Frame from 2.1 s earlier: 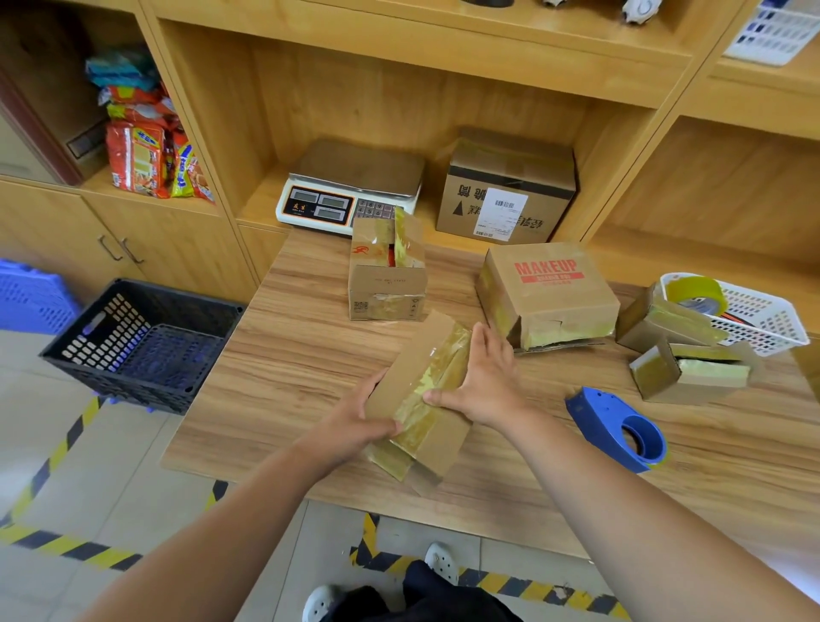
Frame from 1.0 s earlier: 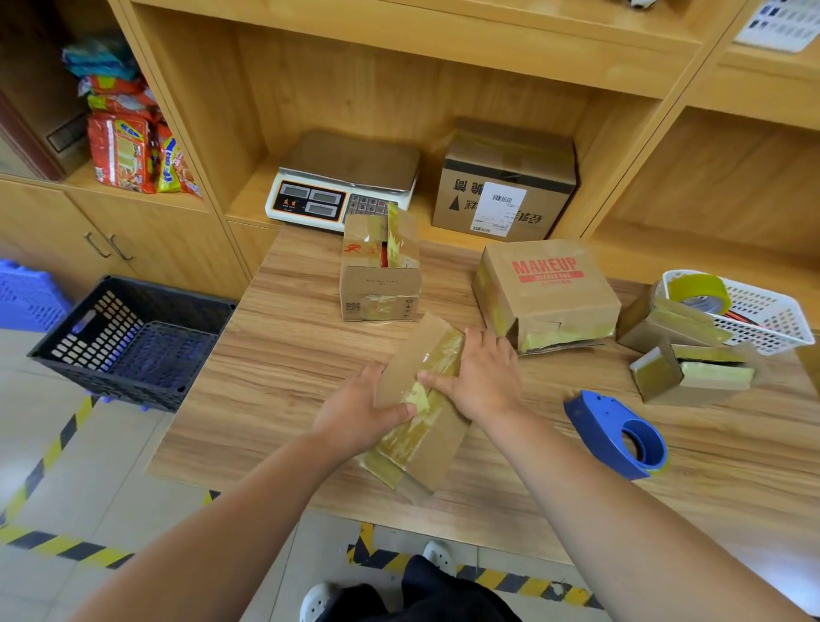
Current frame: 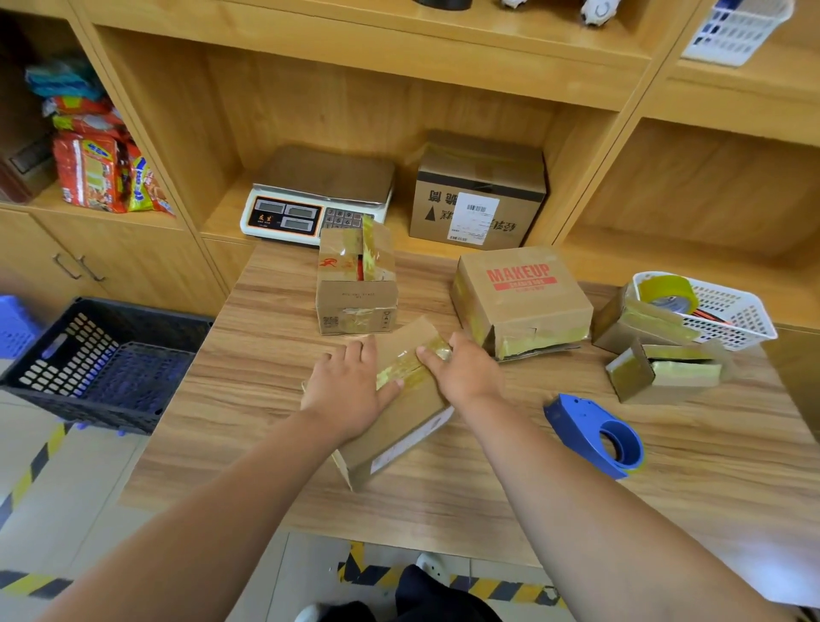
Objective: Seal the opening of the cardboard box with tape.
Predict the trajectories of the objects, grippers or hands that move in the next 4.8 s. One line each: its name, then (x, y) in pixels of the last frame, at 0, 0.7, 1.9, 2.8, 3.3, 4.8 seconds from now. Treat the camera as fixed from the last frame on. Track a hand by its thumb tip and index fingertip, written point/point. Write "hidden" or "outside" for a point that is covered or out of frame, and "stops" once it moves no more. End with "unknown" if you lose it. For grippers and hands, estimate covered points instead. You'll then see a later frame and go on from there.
taped brown cardboard box with white label: (384, 400) (386, 398) (386, 418) stops
left hand: (401, 373)/(368, 328) (393, 363)/(369, 329) (374, 398)/(292, 359) (318, 371)/(305, 370) (377, 376)/(334, 345) (347, 402)/(330, 371)
right hand: (418, 345)/(446, 346) (424, 363)/(440, 364) (408, 381)/(466, 364) (436, 372)/(471, 357) (384, 378)/(428, 357) (435, 404)/(434, 353)

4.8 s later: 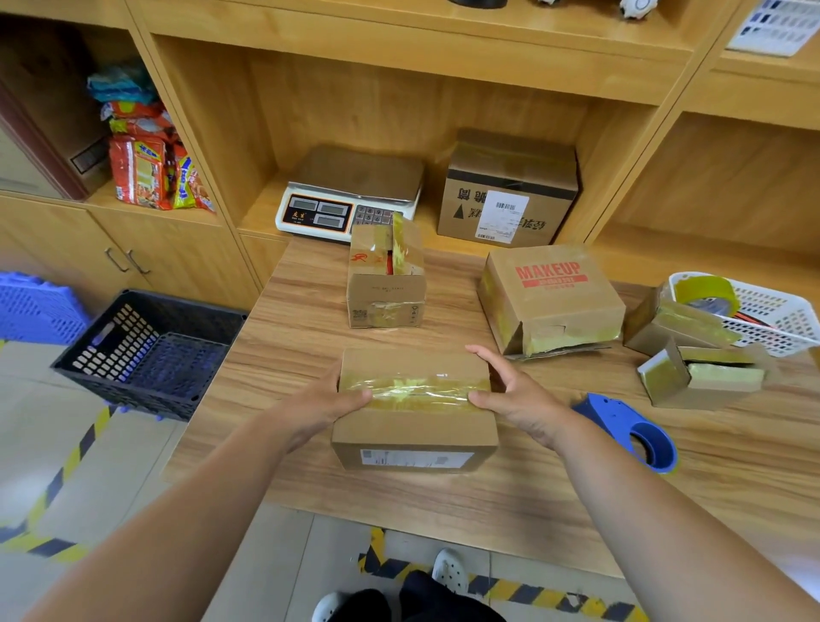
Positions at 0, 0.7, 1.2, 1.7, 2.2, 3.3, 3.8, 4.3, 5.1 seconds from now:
taped brown cardboard box with white label: (415, 408) (415, 406) (413, 391) (391, 399) (400, 412) (396, 413) (400, 402) (401, 402) (411, 396)
left hand: (376, 390)/(360, 360) (344, 363)/(349, 355) (335, 376)/(339, 399) (327, 392)/(299, 375) (385, 390)/(374, 342) (390, 431)/(417, 319) (399, 421)/(432, 310) (428, 377)/(435, 319) (448, 315)/(422, 319)
right hand: (462, 395)/(462, 345) (483, 359)/(478, 359) (480, 372)/(472, 373) (391, 376)/(381, 345) (386, 435)/(379, 416) (388, 413)/(466, 332) (394, 401)/(465, 322) (418, 355)/(442, 324) (447, 320)/(450, 333)

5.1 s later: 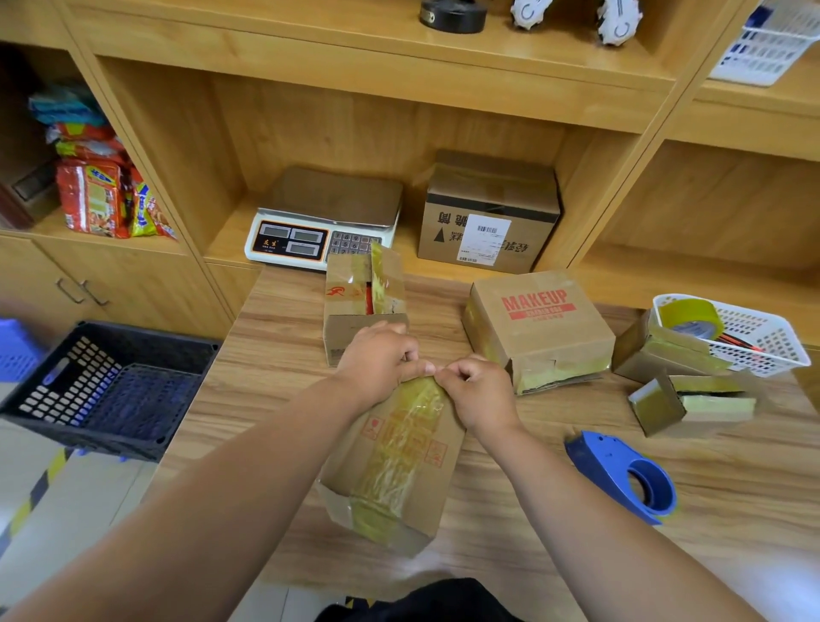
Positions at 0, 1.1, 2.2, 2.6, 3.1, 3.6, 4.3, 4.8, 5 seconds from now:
taped brown cardboard box with white label: (397, 459) (386, 476) (297, 481) (288, 467) (307, 440) (304, 425) (313, 418) stops
left hand: (435, 364)/(407, 370) (392, 353)/(375, 380) (268, 465)/(217, 432) (268, 471)/(247, 447) (261, 438)/(245, 405) (271, 396)/(237, 370) (249, 386)/(226, 378) stops
right hand: (435, 369)/(438, 385) (383, 494)/(428, 453) (303, 504)/(369, 455) (290, 453)/(385, 398) (356, 393)/(382, 407) (313, 388)/(381, 370) (374, 374)/(369, 391) (334, 355)/(369, 365) (353, 353)/(371, 367)

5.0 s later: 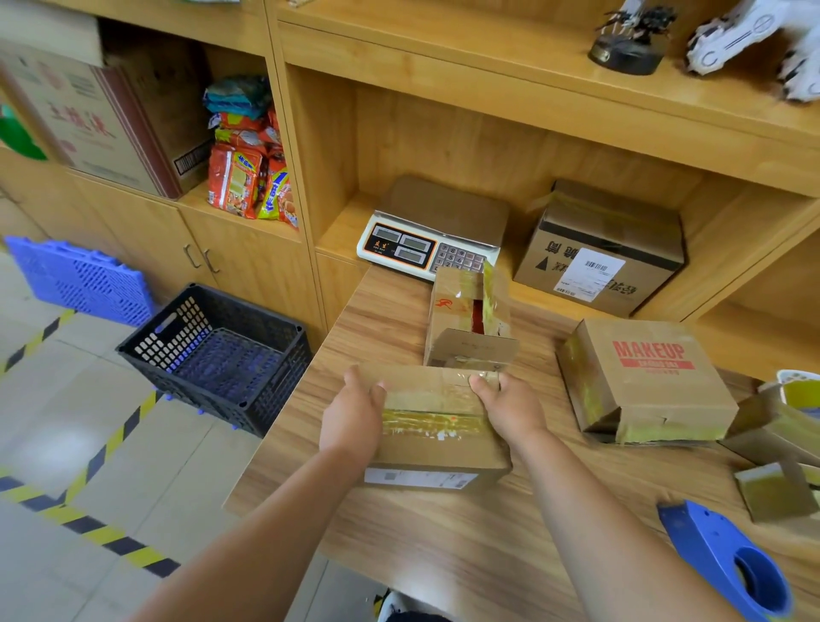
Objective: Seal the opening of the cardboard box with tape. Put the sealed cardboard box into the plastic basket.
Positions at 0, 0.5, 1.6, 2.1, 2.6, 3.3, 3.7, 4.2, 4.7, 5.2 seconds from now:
taped brown cardboard box with white label: (430, 426) (430, 425) (425, 425) (350, 407) (74, 373) (90, 299) (144, 294) (192, 328) (213, 334) (217, 330)
left hand: (375, 381)/(354, 370) (372, 378)/(354, 369) (356, 381)/(359, 382) (277, 461)/(278, 397) outside (22, 266)/(2, 273) (89, 274)/(84, 270) (162, 309)/(166, 309) (177, 329)/(177, 329) (186, 332)/(187, 314)
right hand: (471, 372)/(481, 388) (488, 364)/(480, 389) (504, 415)/(487, 416) (387, 381)/(406, 388) (95, 341)/(120, 346) (116, 295)/(121, 281) (161, 289)/(173, 293) (203, 321)/(205, 322) (217, 341)/(221, 342) (220, 342)/(223, 340)

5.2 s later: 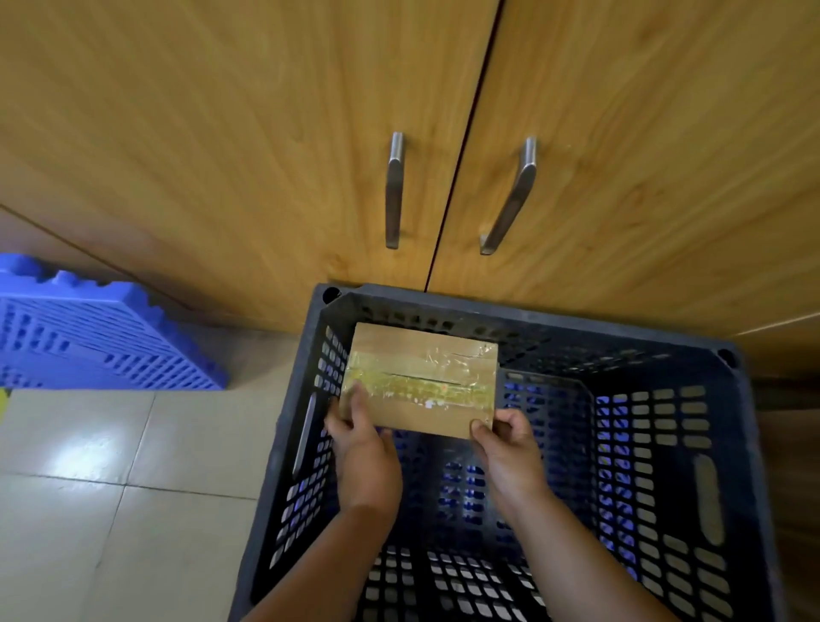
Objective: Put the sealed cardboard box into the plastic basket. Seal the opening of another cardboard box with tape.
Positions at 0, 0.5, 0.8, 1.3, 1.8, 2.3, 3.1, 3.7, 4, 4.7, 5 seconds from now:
left hand: (377, 429)/(352, 376) (460, 509)/(431, 421) unknown
right hand: (472, 425)/(482, 420) (565, 515)/(556, 493) unknown

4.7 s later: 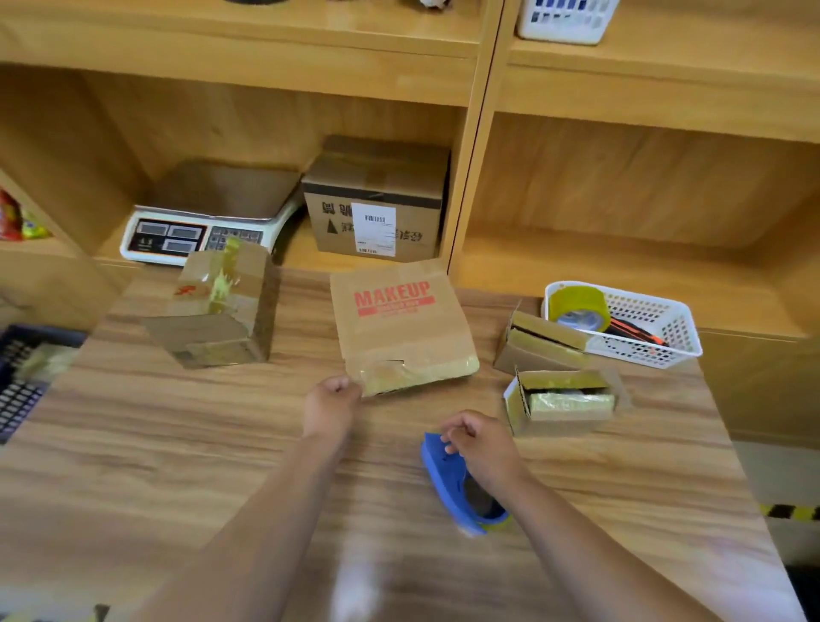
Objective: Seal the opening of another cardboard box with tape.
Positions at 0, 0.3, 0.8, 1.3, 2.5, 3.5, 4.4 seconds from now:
cardboard box with red MAKEUP print: (402, 327) (396, 332) (366, 369) (332, 399) (347, 392) (337, 384) (327, 385)
left hand: (357, 387)/(359, 395) (344, 379)/(344, 388) (279, 358)/(289, 370) (226, 368)/(230, 396) (294, 405)/(264, 362) (303, 438)/(286, 365) (246, 410)/(259, 393)
right hand: (455, 432)/(439, 435) (468, 398)/(469, 383) (410, 375)/(445, 367) (411, 357)/(417, 335) (346, 388)/(357, 372) (381, 404)/(404, 373) (339, 422)/(347, 393)

